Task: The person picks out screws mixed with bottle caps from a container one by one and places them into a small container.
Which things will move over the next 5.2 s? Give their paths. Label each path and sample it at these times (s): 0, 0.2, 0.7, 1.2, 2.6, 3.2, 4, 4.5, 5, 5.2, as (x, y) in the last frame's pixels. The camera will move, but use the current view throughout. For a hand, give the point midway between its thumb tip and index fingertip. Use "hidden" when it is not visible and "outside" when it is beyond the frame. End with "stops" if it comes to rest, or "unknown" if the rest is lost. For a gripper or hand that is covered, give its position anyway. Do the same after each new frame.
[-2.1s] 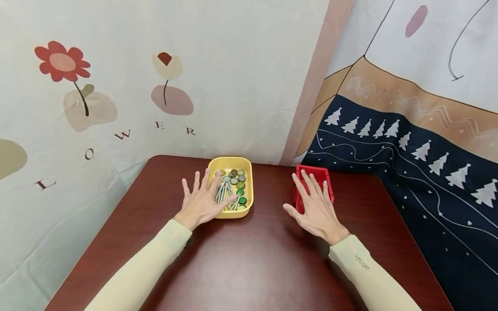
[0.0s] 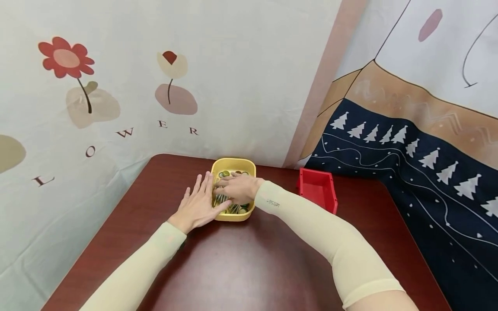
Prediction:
silver screw: hidden hidden hidden hidden (253, 178) (283, 178) (310, 181) (307, 188) hidden hidden
right hand: (212, 198) (212, 200) (223, 197) (229, 188) (243, 175) (271, 174) (300, 176) (297, 184) (298, 181) (298, 173)

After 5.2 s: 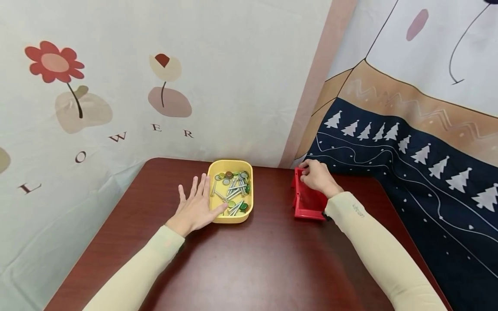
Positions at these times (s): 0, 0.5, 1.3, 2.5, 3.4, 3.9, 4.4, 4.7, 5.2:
silver screw: hidden hidden hidden hidden hidden (237, 182) (246, 183) (253, 184) (271, 183)
right hand: (294, 172) (259, 176) (227, 205) (226, 193) (224, 186) (227, 184) (236, 183) (243, 184) (259, 179)

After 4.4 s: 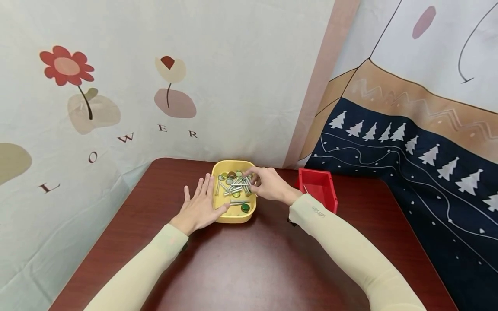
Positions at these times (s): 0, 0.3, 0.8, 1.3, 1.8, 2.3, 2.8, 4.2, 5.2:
silver screw: (249, 183) (257, 184) (274, 184) (289, 179) (304, 179) (307, 183) (306, 185) hidden hidden
right hand: (239, 183) (246, 184) (262, 180) (279, 175) (294, 174) (298, 178) (298, 181) (299, 181) (255, 180)

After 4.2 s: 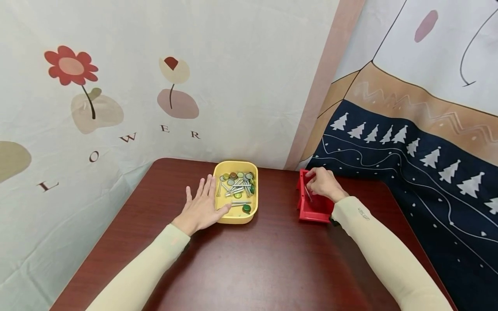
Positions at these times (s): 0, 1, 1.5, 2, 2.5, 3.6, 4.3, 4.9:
silver screw: hidden hidden hidden hidden hidden hidden (236, 169) (245, 173)
right hand: (301, 182) (256, 181) (235, 187) (226, 190) (228, 192) (228, 189) (230, 173) (236, 173)

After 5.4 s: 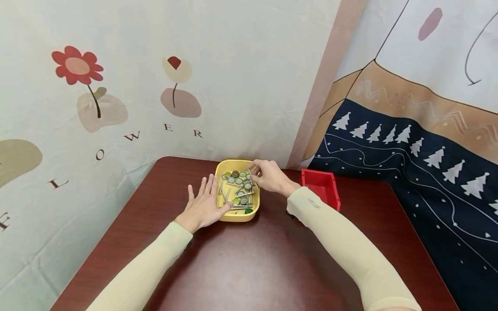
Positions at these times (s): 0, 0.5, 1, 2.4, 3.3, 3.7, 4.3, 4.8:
silver screw: (251, 175) (258, 177) (265, 180) (304, 179) (310, 184) (308, 188) hidden hidden
right hand: (241, 174) (247, 175) (253, 176) (293, 173) (301, 180) (300, 183) (301, 180) (294, 174)

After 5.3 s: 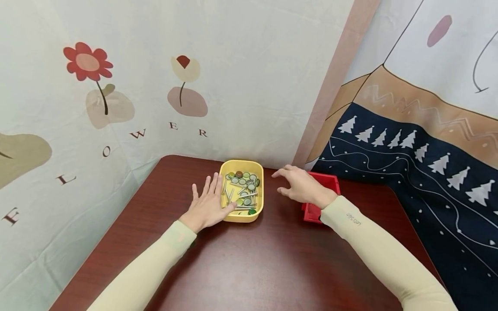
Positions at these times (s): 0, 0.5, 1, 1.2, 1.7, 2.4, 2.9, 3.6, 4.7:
right hand: (269, 184) (245, 189) (238, 193) (237, 194) (234, 193) (235, 192) (235, 188) (239, 178) (247, 183)

